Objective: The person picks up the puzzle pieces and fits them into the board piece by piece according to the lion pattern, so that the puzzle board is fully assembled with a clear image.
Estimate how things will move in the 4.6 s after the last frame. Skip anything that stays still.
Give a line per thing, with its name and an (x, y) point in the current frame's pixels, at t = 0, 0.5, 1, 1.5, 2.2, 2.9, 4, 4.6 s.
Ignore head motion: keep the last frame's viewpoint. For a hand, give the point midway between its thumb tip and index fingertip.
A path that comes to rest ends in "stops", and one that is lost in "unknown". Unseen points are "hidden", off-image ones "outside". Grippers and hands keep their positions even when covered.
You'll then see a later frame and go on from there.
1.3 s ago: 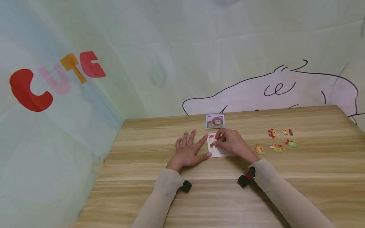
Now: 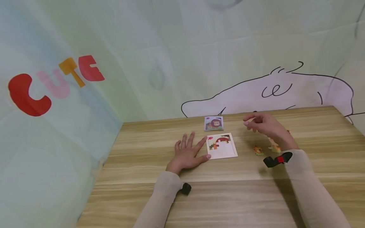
red lion mane puzzle piece: (271, 134) (271, 134) (271, 134) (271, 134) (271, 133) (269, 129) (254, 131) (246, 133)
right hand: (235, 122) (251, 124) (261, 128) (262, 133) (262, 133) (259, 128) (246, 129) (238, 131)

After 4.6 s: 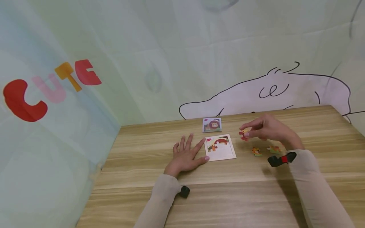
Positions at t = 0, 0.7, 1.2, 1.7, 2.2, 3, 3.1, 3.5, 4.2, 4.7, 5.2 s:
red lion mane puzzle piece: (244, 134) (242, 130) (243, 134) (236, 136) (227, 143) (220, 146) stops
right hand: (236, 132) (235, 128) (234, 129) (226, 133) (217, 139) (212, 141) (211, 142) (210, 143) (211, 143) (218, 131) (229, 121)

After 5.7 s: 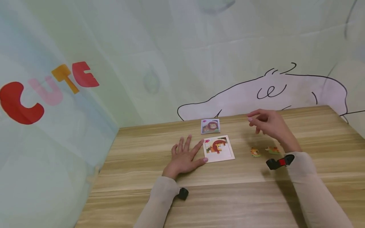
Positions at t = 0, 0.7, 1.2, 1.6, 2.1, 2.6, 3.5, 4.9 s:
yellow lion face puzzle piece: (282, 133) (282, 133) (282, 133) (283, 133) (283, 132) (281, 131) (275, 120) (244, 133)
right hand: (240, 118) (260, 118) (272, 124) (278, 130) (278, 132) (276, 130) (266, 118) (235, 131)

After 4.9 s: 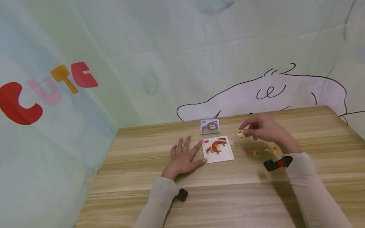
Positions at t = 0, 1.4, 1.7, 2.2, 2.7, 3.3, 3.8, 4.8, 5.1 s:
yellow lion face puzzle piece: (243, 133) (224, 147) stops
right hand: (234, 131) (217, 143) (216, 144) (215, 143) (215, 144) (216, 144) (221, 142) (243, 149) (244, 152)

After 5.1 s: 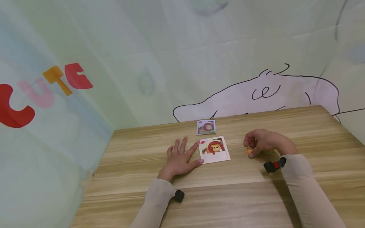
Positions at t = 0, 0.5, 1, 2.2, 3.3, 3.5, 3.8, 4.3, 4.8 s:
orange lion cub puzzle piece: (250, 151) (249, 151) (244, 149) (219, 137) (206, 154) stops
right hand: (241, 152) (241, 151) (235, 145) (212, 133) (199, 151) stops

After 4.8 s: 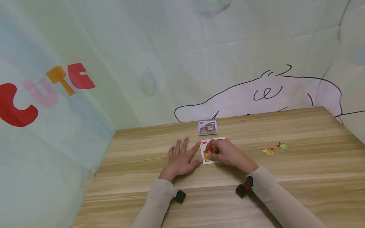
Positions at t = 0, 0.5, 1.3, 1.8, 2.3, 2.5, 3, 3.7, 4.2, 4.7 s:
right hand: (201, 153) (201, 153) (214, 142) (229, 140) (240, 142) (246, 145) (256, 148) (259, 150) (258, 150) (256, 146)

